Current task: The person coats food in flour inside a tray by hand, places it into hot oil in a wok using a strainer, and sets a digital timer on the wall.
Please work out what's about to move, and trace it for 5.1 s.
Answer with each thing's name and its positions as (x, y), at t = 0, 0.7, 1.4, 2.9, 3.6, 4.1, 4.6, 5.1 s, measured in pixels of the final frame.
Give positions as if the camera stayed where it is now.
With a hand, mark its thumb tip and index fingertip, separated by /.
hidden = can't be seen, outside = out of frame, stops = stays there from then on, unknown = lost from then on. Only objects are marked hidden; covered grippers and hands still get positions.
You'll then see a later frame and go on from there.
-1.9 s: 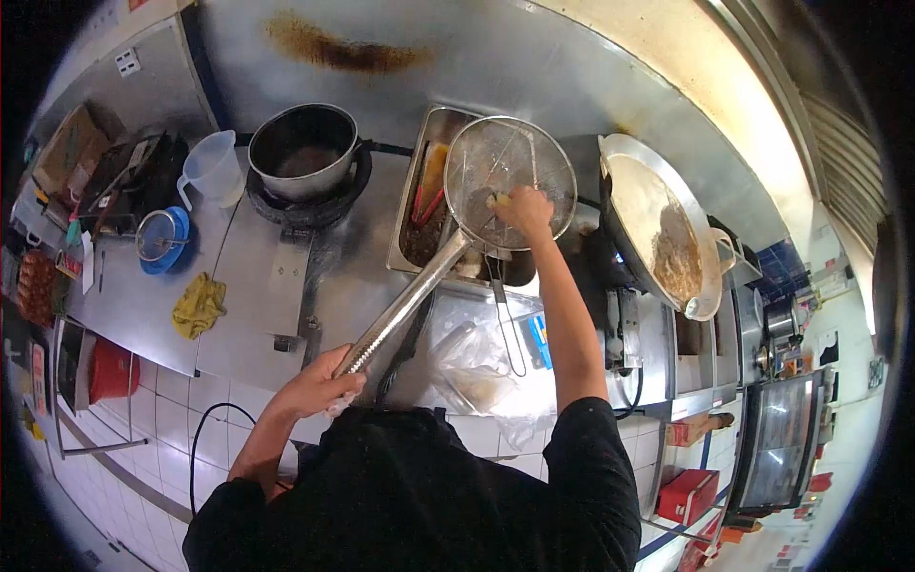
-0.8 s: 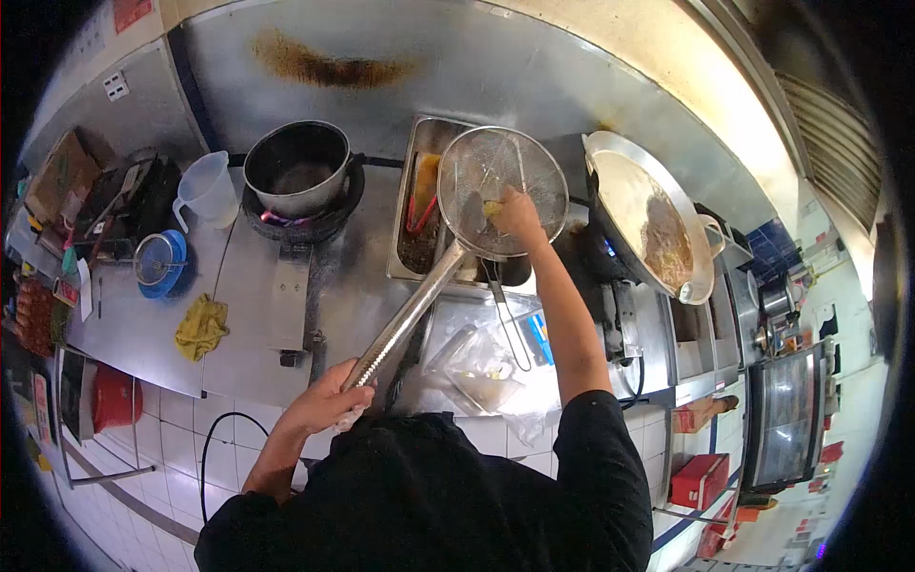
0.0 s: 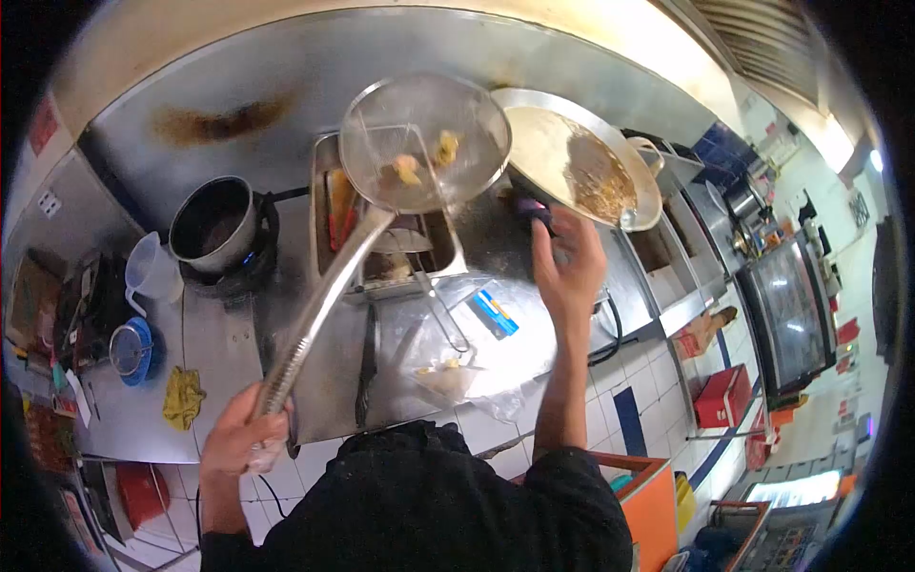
large long-handled mesh strainer: (396, 189) (632, 182) (625, 186) hidden hidden hidden hidden hidden
floured food pieces: (425, 160) (644, 173) hidden hidden hidden hidden hidden hidden
left hand: (281, 419)/(284, 403) (603, 218)/(601, 224) (612, 212)/(604, 226) (170, 506)/(155, 507) (159, 518)/(166, 522) (126, 482)/(125, 482) (113, 461)/(117, 465) (110, 456)/(117, 458)
right hand: (543, 222)/(557, 208) (634, 377)/(637, 370) (618, 385)/(621, 378) (135, 482)/(130, 470) (29, 272)/(28, 262) (36, 242)/(36, 232) (41, 255)/(40, 244) (43, 250)/(41, 240)

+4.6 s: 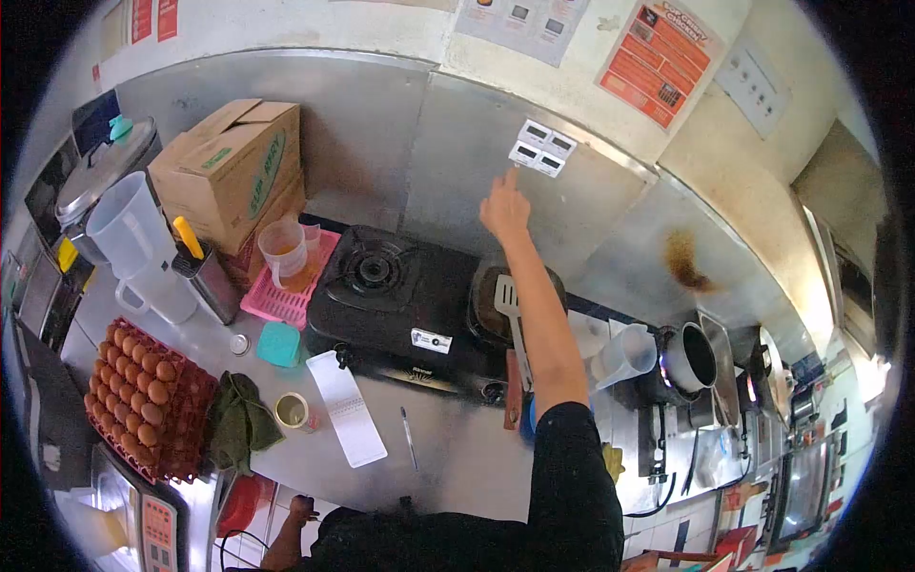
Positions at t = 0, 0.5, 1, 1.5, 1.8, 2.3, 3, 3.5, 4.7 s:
yellow cloth: (612, 462) (612, 462) (612, 462) (612, 462) (612, 462) (612, 462) (596, 488) (582, 491) (564, 471)
left hand: (316, 493)/(314, 497) (305, 481)/(311, 485) (307, 476)/(312, 480) (301, 480)/(308, 483) (307, 482)/(309, 485) (333, 497)/(330, 498) (524, 549)/(520, 536) (585, 502)/(585, 499) (731, 506)/(742, 494)
right hand: (493, 198)/(502, 181) (499, 196)/(506, 180) (499, 189)/(506, 174) (501, 191)/(508, 175) (492, 199)/(496, 186) (610, 417)/(621, 404) (611, 495)/(615, 492) (596, 520)/(589, 503) (708, 529)/(708, 527)

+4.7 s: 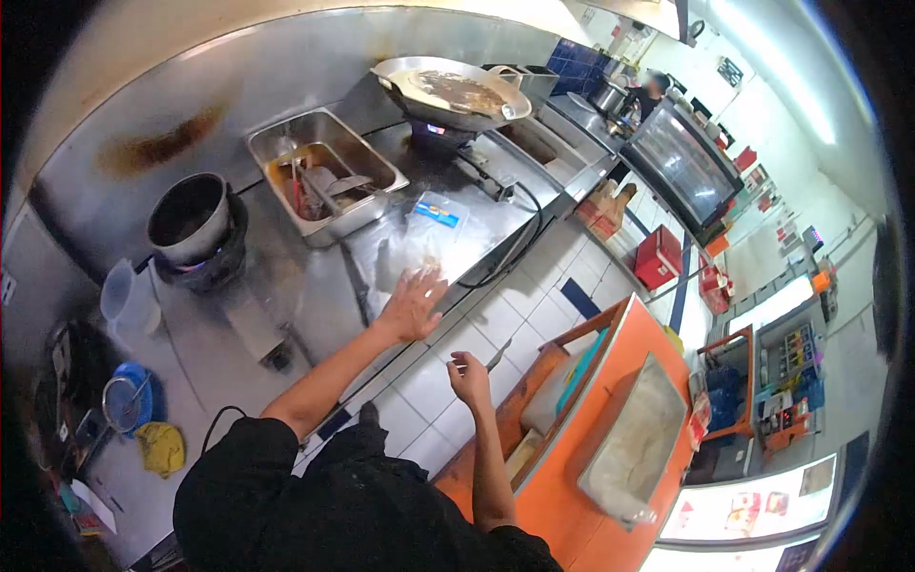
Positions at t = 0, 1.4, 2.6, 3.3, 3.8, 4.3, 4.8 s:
clear plastic food container: (400, 272) (447, 238) (456, 244) (435, 249) (433, 254) (453, 265) (458, 310)
clear lid with blue label: (437, 214) (468, 189) (454, 204) (447, 220) (446, 224) (473, 227) (479, 271)
left hand: (438, 311)/(443, 277) (464, 251)/(445, 235) (443, 246)/(424, 239) (414, 258)/(395, 243) (405, 263)/(394, 254) (416, 267)/(414, 270) (428, 291)/(424, 299)
right hand: (452, 360)/(456, 353) (468, 198)/(474, 188) (465, 209)/(463, 214) (459, 232)/(458, 228) (453, 231)/(455, 237) (471, 224)/(466, 247) (418, 268)/(419, 286)

